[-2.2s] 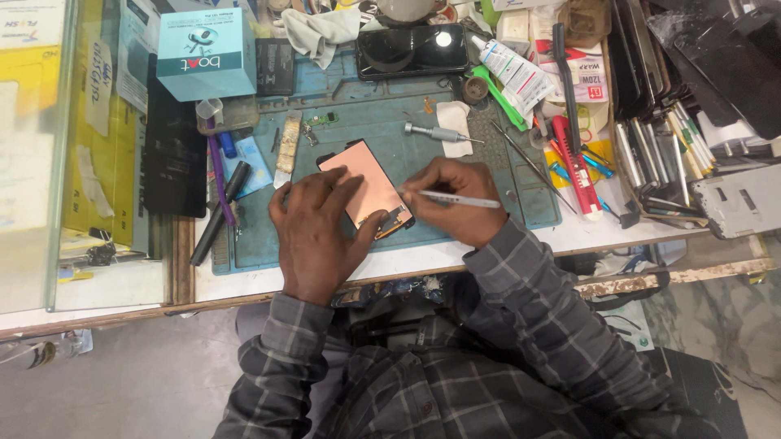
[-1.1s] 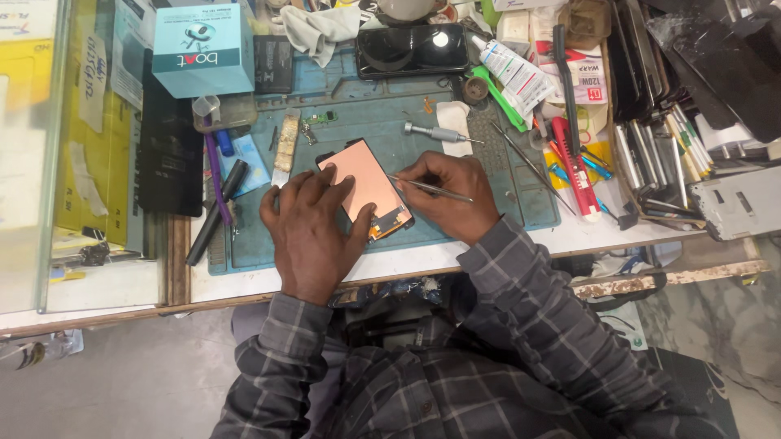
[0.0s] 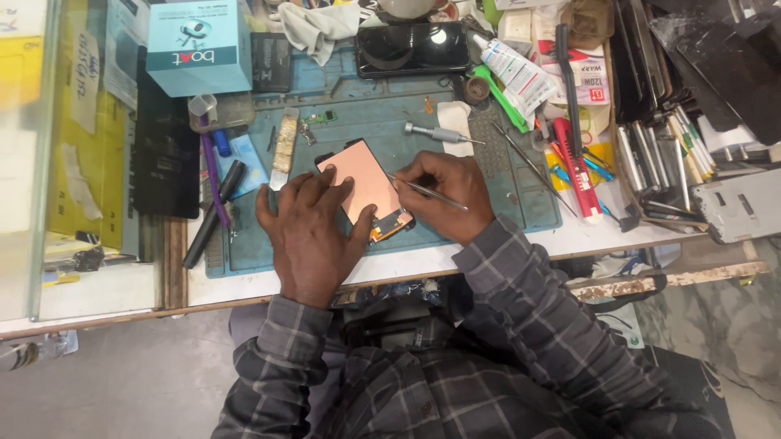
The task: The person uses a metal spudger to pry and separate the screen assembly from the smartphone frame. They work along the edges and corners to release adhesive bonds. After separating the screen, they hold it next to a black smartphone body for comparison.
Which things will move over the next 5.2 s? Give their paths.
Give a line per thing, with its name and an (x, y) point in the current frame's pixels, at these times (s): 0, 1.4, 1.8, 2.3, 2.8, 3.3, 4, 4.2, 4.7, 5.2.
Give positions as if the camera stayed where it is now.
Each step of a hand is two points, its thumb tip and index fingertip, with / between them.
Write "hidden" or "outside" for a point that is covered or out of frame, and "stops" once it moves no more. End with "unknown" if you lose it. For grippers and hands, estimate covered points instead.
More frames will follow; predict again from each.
metal tweezers: (427, 191) (425, 189) (420, 185) (440, 181) (439, 163) (442, 162) (432, 175) stops
left hand: (371, 211)/(347, 184) (371, 212)/(347, 184) (372, 212)/(349, 185) (372, 213)/(347, 184) (375, 194)/(359, 168) (373, 153)/(377, 155) (354, 196)/(320, 159) (354, 202)/(328, 163) (358, 204)/(332, 168) (357, 204)/(331, 169)
right hand: (397, 185)/(404, 183) (395, 183)/(400, 178) (389, 176)/(396, 172) (394, 178)/(399, 172) (403, 161)/(402, 148) (409, 160)/(409, 147) (405, 175)/(411, 170) (405, 178)/(413, 176) stops

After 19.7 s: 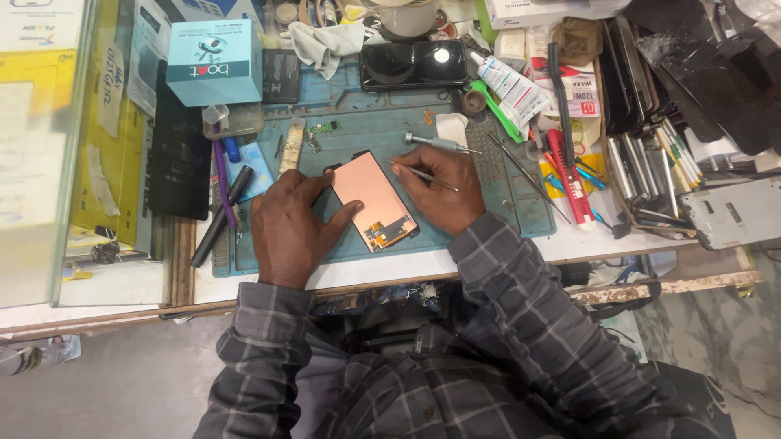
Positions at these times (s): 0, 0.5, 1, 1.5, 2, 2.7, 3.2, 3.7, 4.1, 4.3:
metal tweezers: (425, 176) (423, 174) (423, 175) (413, 192) (424, 186) (424, 172) stops
left hand: (360, 210)/(327, 180) (360, 210)/(327, 180) (360, 210)/(327, 180) (360, 211)/(335, 175) (341, 199)/(336, 202) (344, 202)/(326, 179) (354, 205)/(331, 177) stops
right hand: (396, 168)/(397, 164) (396, 172)/(398, 168) (396, 172)/(398, 170) (387, 197)/(381, 193) (389, 190)/(386, 182) (397, 173)/(396, 166) (397, 173)/(396, 168) (395, 173)/(392, 164) stops

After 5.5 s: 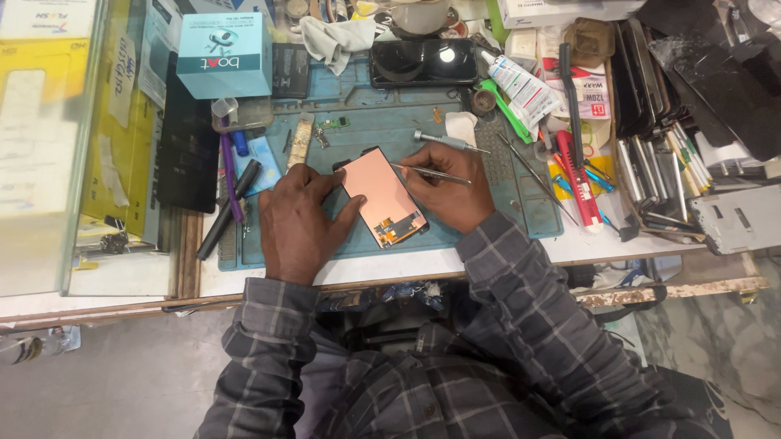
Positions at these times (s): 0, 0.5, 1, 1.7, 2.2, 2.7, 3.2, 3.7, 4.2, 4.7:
metal tweezers: (431, 172) (439, 173) (422, 198) (443, 171) (441, 173) (439, 177) (433, 162) (447, 169) (459, 181) (470, 177)
left hand: (361, 204)/(338, 176) (362, 203)/(338, 173) (359, 211)/(353, 205) (311, 208)/(306, 182) (335, 226)/(321, 198) (321, 217)/(301, 203) (314, 217)/(305, 204) (306, 218)/(300, 214) (284, 213)/(279, 212) (365, 227)/(353, 189)
right hand: (406, 171)/(406, 166) (408, 169)/(409, 165) (393, 208)/(390, 202) (408, 165)/(409, 160) (404, 165)/(407, 161) (403, 170)/(406, 163) (403, 188)/(412, 176) (416, 187)/(425, 179) (408, 179)/(416, 169) (438, 177)/(438, 163)

